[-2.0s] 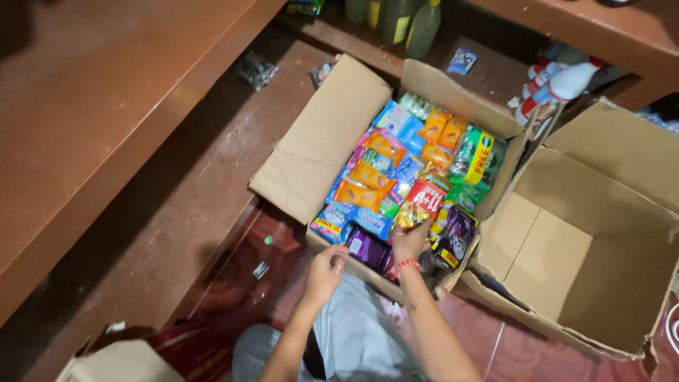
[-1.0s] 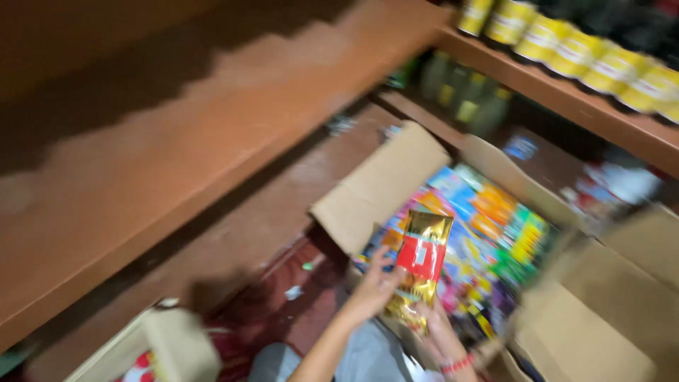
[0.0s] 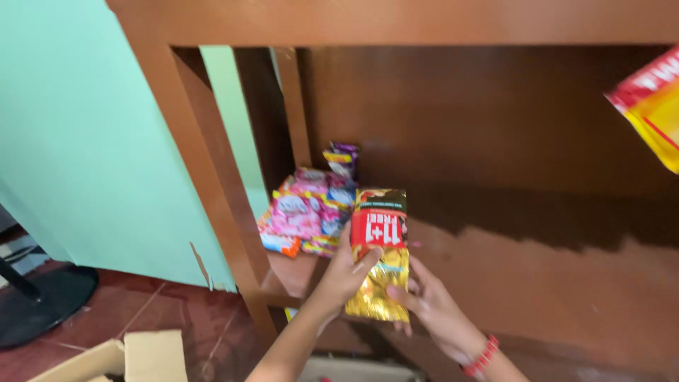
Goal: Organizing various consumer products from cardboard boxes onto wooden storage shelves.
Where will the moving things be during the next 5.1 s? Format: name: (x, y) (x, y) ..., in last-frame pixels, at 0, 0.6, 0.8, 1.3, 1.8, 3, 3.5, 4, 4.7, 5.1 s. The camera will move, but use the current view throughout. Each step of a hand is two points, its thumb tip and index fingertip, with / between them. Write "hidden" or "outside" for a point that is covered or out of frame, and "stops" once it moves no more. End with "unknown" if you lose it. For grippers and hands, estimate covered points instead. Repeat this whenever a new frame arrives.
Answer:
gold and red 11+1 sachet pack: (379, 253) (348, 205) (347, 208) (343, 209) (342, 206) hidden hidden hidden hidden hidden
left hand: (377, 247)/(364, 220) (339, 234)/(338, 216) (339, 237)/(337, 225) (348, 241)/(345, 221) (345, 234)/(340, 222) outside outside outside outside outside
right hand: (386, 287)/(384, 262) (353, 232)/(363, 212) (353, 240)/(360, 223) (376, 212)/(383, 204) (376, 216)/(380, 206) outside outside outside outside outside

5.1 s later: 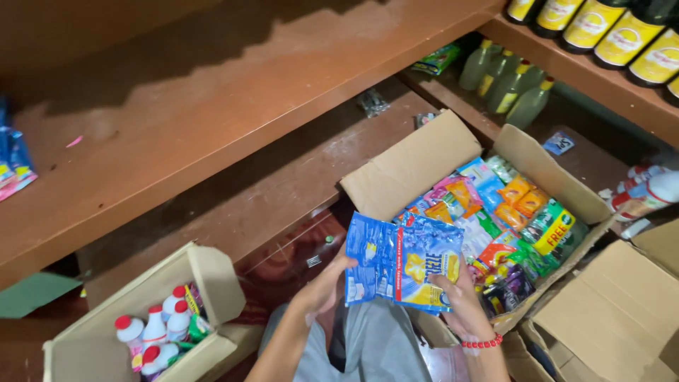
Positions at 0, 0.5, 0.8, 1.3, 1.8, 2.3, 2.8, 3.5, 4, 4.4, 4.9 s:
blue and yellow Breeze detergent pack: (404, 263) (379, 270) (347, 278) (233, 290) (83, 307) (57, 290) outside outside outside outside outside
left hand: (357, 260)/(362, 233) (370, 291)/(371, 270) (297, 266)/(289, 247) (184, 299)/(185, 282) (20, 365)/outside outside outside outside outside (257, 315)/(257, 286) (440, 312)/(446, 300)
right hand: (429, 277)/(431, 250) (406, 271)/(396, 254) (396, 260)/(359, 256) (255, 301)/(248, 265) (93, 333)/(111, 266) (65, 295)/(76, 264) outside outside outside (297, 282)/(285, 270) (461, 297)/(464, 289)

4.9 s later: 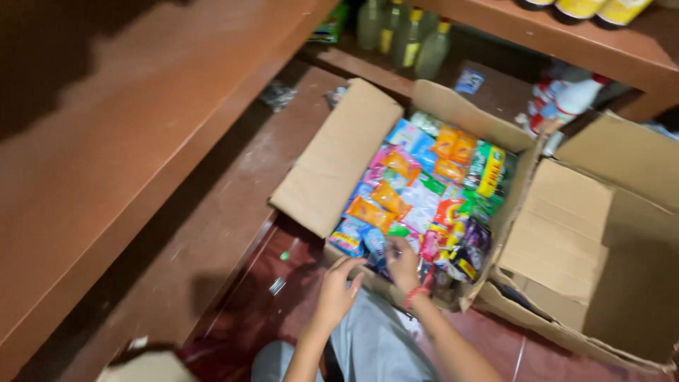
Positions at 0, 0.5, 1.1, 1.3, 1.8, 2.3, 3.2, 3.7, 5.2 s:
orange soap packet: (370, 213) (370, 213) (336, 247) (328, 248) (239, 283) outside outside outside outside
orange soap packet: (389, 198) (392, 201) (361, 212) (360, 214) (281, 254) outside outside outside outside
left hand: (363, 275)/(365, 261) (358, 256)/(360, 250) (338, 241)/(339, 239) (335, 247)/(331, 241) (253, 295)/(209, 275) outside outside outside outside
right hand: (388, 246)/(388, 237) (391, 212)/(408, 191) (364, 226)/(373, 206) (363, 228)/(372, 214) (290, 274)/(278, 241) outside/(75, 381) outside outside outside

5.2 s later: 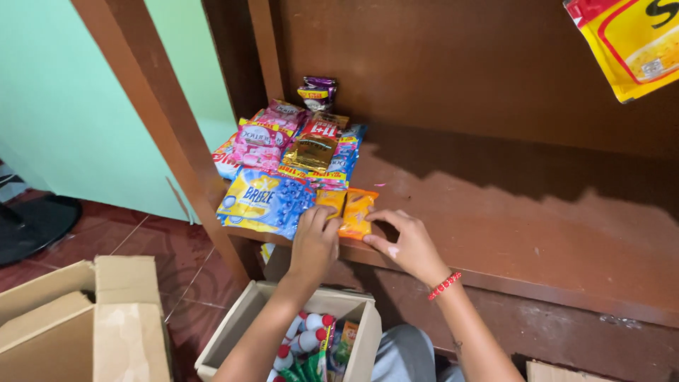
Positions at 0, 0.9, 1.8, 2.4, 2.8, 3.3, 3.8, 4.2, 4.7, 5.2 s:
orange soap packet: (329, 205) (307, 232) stops
orange soap packet: (358, 213) (343, 232) stops
left hand: (334, 232)/(340, 220) (404, 310)/(422, 291) outside outside outside outside outside outside outside outside
right hand: (367, 240)/(370, 220) (454, 308)/(448, 297) outside outside outside outside outside outside outside outside

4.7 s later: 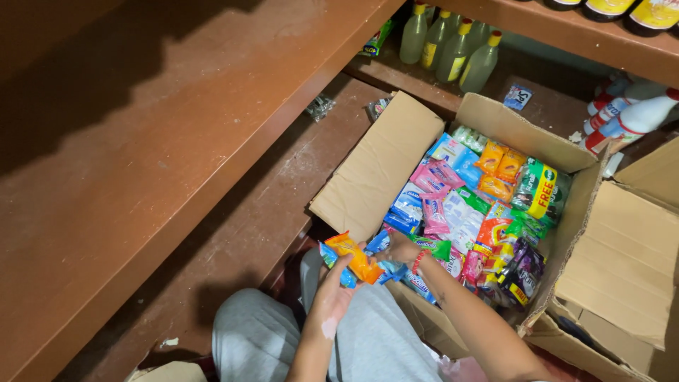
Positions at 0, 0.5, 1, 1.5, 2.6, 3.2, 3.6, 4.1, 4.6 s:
orange soap packet: (354, 258) (360, 259) (364, 265) (365, 267) outside outside outside outside outside
green, blue and pink soap packet: (337, 265) (341, 266) (345, 272) (348, 273) outside outside outside outside outside
blue Speed soap packet: (409, 270) (408, 271) (411, 274) (422, 283) outside outside outside outside outside
left hand: (350, 256)/(350, 240) (353, 257)/(355, 241) (356, 262)/(355, 242) (358, 264)/(358, 246) outside outside outside outside outside
right hand: (373, 259)/(372, 242) (407, 285)/(412, 254) (411, 290)/(415, 257) (422, 299)/(410, 274) outside outside (13, 299)/outside outside outside

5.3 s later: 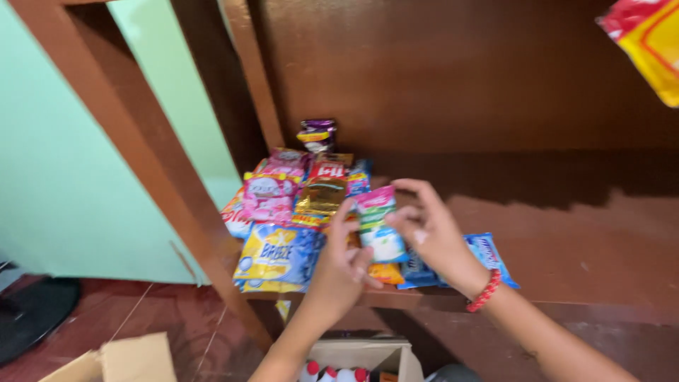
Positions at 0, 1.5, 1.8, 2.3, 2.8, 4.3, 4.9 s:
orange soap packet: hidden hidden (340, 231) (335, 237) (325, 238) hidden hidden
orange soap packet: hidden (357, 256) (360, 254) (360, 237) (344, 251) hidden hidden
orange soap packet: (384, 272) (384, 272) (384, 272) (384, 237) (368, 241) (368, 241) hidden
green, blue and pink soap packet: (379, 225) (415, 256) (408, 252) (403, 251) (392, 242) (395, 245) hidden
blue Speed soap packet: (417, 270) (440, 244) (434, 241) (429, 248) (419, 248) (414, 248) hidden
blue Speed soap packet: (489, 259) (489, 259) (489, 259) (482, 242) (495, 247) (451, 240) hidden
left hand: (369, 252)/(347, 201) (340, 260)/(358, 223) (334, 271)/(357, 233) (401, 285)/(401, 245) (416, 286)/(420, 269) outside outside
right hand: (386, 225)/(388, 196) (430, 283)/(421, 257) (422, 277)/(420, 248) (468, 253)/(465, 232) (484, 274)/(483, 244) outside outside

